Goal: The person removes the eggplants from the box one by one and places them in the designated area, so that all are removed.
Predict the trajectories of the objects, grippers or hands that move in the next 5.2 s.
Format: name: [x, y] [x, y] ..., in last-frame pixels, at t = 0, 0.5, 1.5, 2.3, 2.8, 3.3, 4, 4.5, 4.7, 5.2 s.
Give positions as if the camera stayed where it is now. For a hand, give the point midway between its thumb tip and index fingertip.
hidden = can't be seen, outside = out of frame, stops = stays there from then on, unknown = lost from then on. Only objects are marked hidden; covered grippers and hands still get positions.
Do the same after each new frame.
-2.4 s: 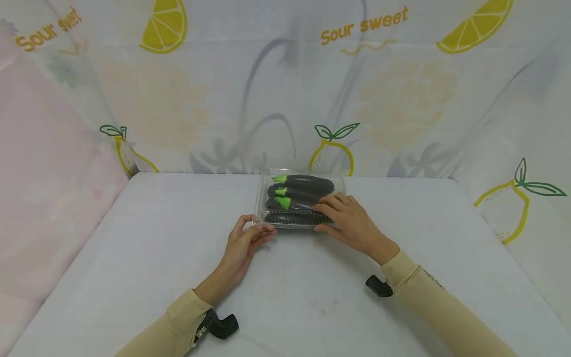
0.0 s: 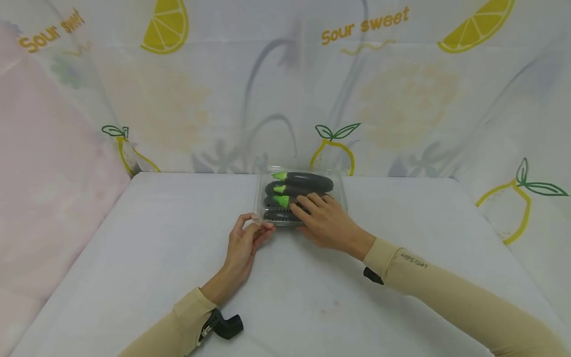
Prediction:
clear plastic clamshell box: [300, 196] [299, 196] [299, 196] [296, 195] [298, 196] [300, 194] [297, 199] [292, 199] stops
left hand: [254, 221] [256, 221] [257, 222] [255, 221] [255, 220] [253, 222] [283, 226] [290, 226] stops
right hand: [290, 217] [288, 215] [297, 212] [296, 206] [294, 212] [294, 197] [291, 212] [294, 213] [306, 211] [311, 212]

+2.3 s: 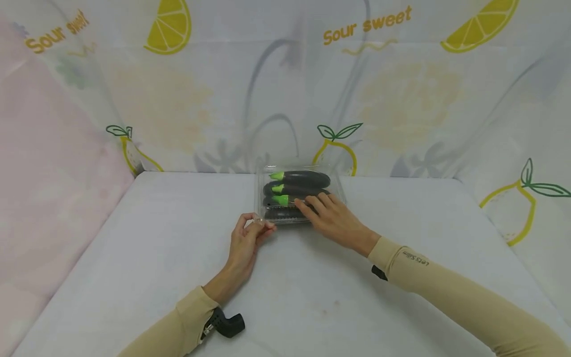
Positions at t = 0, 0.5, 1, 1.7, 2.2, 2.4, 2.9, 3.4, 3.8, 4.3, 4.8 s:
left hand: [256, 221] [256, 220] [255, 221] [284, 226] [292, 225] [290, 225] [291, 225] [288, 224] [288, 229] [294, 238] [298, 242]
right hand: [298, 206] [296, 212] [296, 197] [292, 212] [296, 212] [307, 211] [313, 212] [316, 202] [318, 177] [329, 141] [333, 132]

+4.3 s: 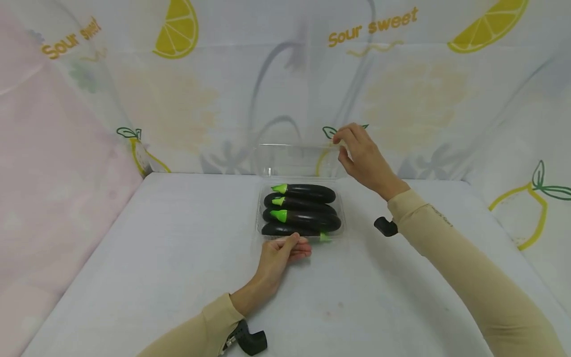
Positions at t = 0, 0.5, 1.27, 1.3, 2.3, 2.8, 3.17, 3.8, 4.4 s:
left hand: [298, 239] [302, 243] [305, 244] [306, 245] [269, 209] [256, 200] [259, 203] stops
right hand: [334, 143] [338, 134] [340, 129] [340, 129] [334, 171] [321, 215] [316, 221] [314, 226] [314, 226]

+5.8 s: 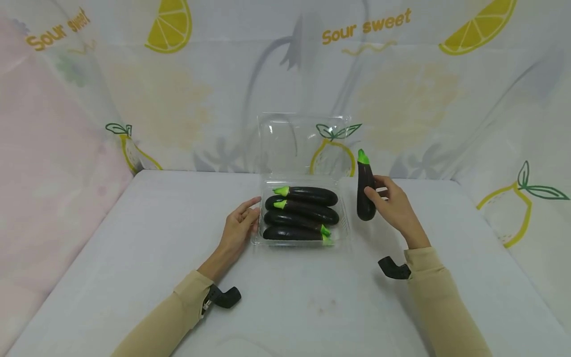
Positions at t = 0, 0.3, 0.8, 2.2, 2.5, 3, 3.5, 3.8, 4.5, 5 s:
dark purple eggplant with green stem: [366, 186] [367, 196] [362, 205] [359, 214] stops
right hand: [364, 182] [366, 187] [360, 196] [357, 203] [356, 204] [356, 203] [358, 201] [359, 196] [349, 190] [334, 194]

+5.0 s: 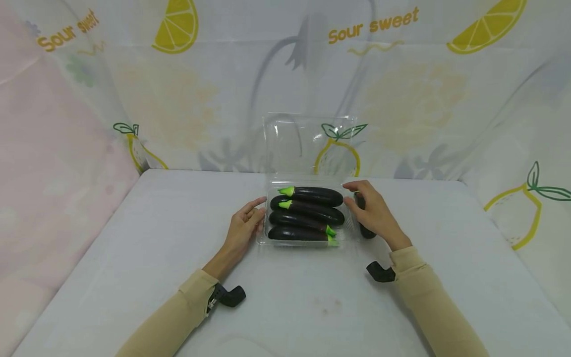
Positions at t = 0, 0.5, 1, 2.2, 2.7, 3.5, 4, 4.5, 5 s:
dark purple eggplant with green stem: [313, 195] [313, 195] [314, 195] [315, 196] [322, 188] [337, 180] [347, 178] [358, 176] [369, 175]
right hand: [340, 194] [325, 199] [321, 199] [320, 198] [324, 194] [338, 187] [348, 183] [358, 181] [370, 179]

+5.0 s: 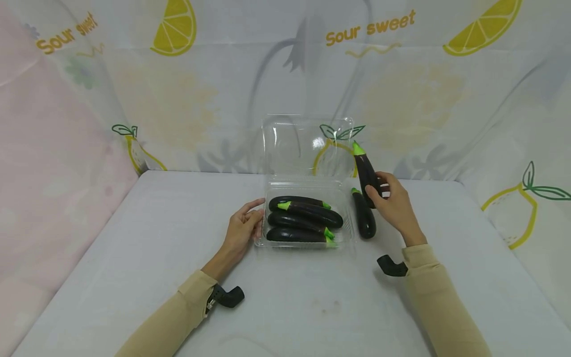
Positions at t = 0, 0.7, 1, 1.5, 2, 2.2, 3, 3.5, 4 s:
dark purple eggplant with green stem: [367, 176] [376, 183] [376, 190] [378, 200] [377, 208] stops
right hand: [368, 180] [377, 183] [377, 188] [377, 197] [376, 204] [376, 204] [376, 205] [379, 200] [377, 193]

